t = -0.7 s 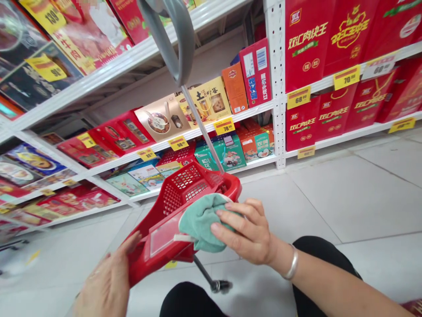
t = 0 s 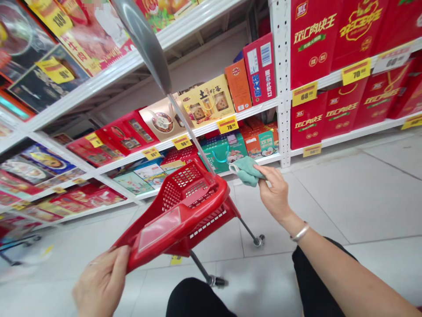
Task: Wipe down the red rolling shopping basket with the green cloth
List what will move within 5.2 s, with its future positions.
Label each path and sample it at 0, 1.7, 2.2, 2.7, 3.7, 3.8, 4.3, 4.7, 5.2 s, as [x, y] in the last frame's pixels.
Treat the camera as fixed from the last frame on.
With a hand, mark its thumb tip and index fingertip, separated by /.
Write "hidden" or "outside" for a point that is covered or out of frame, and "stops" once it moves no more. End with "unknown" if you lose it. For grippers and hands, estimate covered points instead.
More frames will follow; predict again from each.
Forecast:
green cloth: [247, 171] [208, 207] [225, 190] [197, 242] [215, 201] [212, 206] [228, 188] [210, 216] [229, 184]
right hand: [261, 177]/[249, 168] [226, 210]/[208, 207] [237, 191]/[224, 188] [221, 243]/[204, 245] [235, 199]/[220, 196] [230, 203]/[214, 201] [242, 192]/[228, 187] [227, 213]/[212, 215] [240, 187]/[229, 184]

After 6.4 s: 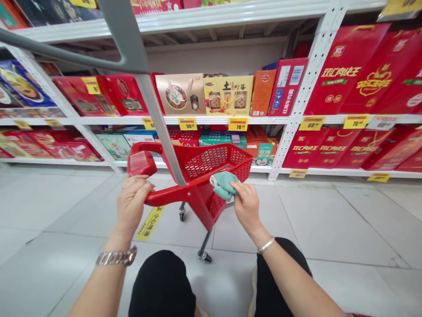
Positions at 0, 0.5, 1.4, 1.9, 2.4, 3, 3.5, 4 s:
red rolling shopping basket: [198, 180] [187, 190] [171, 205] [174, 194] [181, 183] [179, 184] [172, 187] hidden
green cloth: [224, 185] [201, 191] [191, 192] [242, 187] [168, 209] [242, 195] [204, 188] [174, 191]
left hand: [149, 183]/[153, 193] [114, 190]/[117, 201] [80, 205]/[65, 195] [88, 190]/[79, 180] [105, 179]/[100, 170] [93, 187]/[92, 175] [87, 191]/[79, 184] unknown
right hand: [237, 192]/[226, 183] [213, 195]/[200, 188] [206, 195]/[192, 189] [251, 193]/[243, 186] [174, 215]/[165, 216] [252, 198]/[242, 196] [219, 190]/[205, 185] [186, 196]/[174, 187]

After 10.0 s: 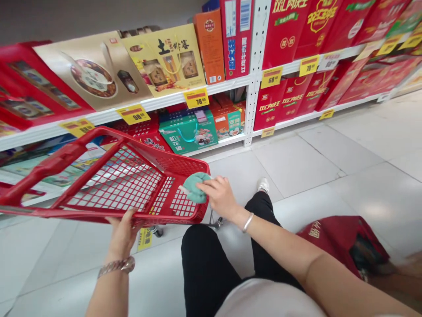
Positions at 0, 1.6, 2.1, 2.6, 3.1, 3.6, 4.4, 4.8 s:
red rolling shopping basket: [135, 183] [164, 183] [168, 186] [172, 185] [182, 179] [188, 174] [186, 176] [184, 178]
green cloth: [196, 188] [206, 222] [218, 201] [220, 197] [200, 230] [233, 190] [213, 216] [210, 218]
left hand: [138, 209]/[119, 207] [180, 215]/[160, 210] [178, 230]/[155, 213] [167, 227]/[154, 207] [167, 218]/[161, 201] [170, 213]/[163, 193] [158, 214]/[144, 212] [175, 228]/[164, 222]
right hand: [206, 191]/[194, 188] [213, 225]/[202, 223] [228, 202]/[215, 202] [232, 199]/[218, 198] [208, 230]/[198, 231] [243, 193]/[230, 193] [228, 214]/[212, 215] [223, 218]/[207, 218]

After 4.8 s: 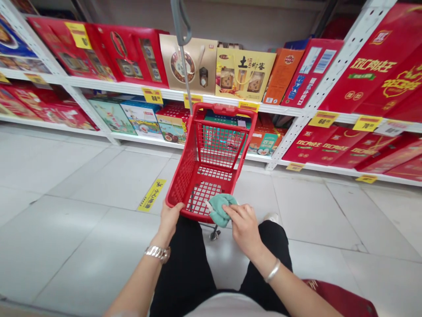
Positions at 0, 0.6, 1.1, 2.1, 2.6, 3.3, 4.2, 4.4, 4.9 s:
red rolling shopping basket: [210, 167] [208, 167] [209, 164] [218, 163] [222, 163] [219, 166] [210, 169] [210, 171] [207, 174]
green cloth: [222, 209] [215, 194] [211, 192] [241, 170] [203, 200] [279, 167] [212, 183] [244, 171] [304, 146]
left hand: [185, 203]/[177, 194] [172, 200]/[168, 192] [170, 191]/[168, 182] unknown
right hand: [233, 215]/[220, 208] [226, 197]/[214, 192] [224, 192]/[212, 189] [252, 176]/[240, 168] [210, 203]/[203, 202] [290, 173]/[280, 165] [225, 186]/[212, 180] [257, 175]/[244, 168] [310, 155]/[302, 142]

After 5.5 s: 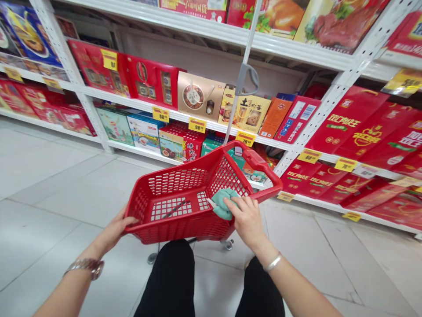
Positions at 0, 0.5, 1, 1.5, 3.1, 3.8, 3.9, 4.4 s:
red rolling shopping basket: [194, 197] [190, 199] [185, 196] [181, 198] [177, 195] [181, 184] [181, 185] [187, 177]
green cloth: [224, 203] [285, 186] [196, 212] [218, 205] [284, 194] [250, 188] [259, 188] [215, 206]
left hand: [140, 219]/[143, 202] [135, 218]/[135, 202] [133, 216]/[135, 202] [131, 218]/[133, 204] [140, 189]/[130, 180] [218, 201]/[216, 194] [205, 199]/[205, 199] [175, 179]/[170, 195]
right hand: [234, 207]/[222, 201] [296, 196]/[286, 182] [196, 217]/[192, 211] [222, 209]/[217, 202] [291, 203]/[282, 188] [262, 197]/[252, 185] [270, 197]/[259, 186] [228, 212]/[214, 205]

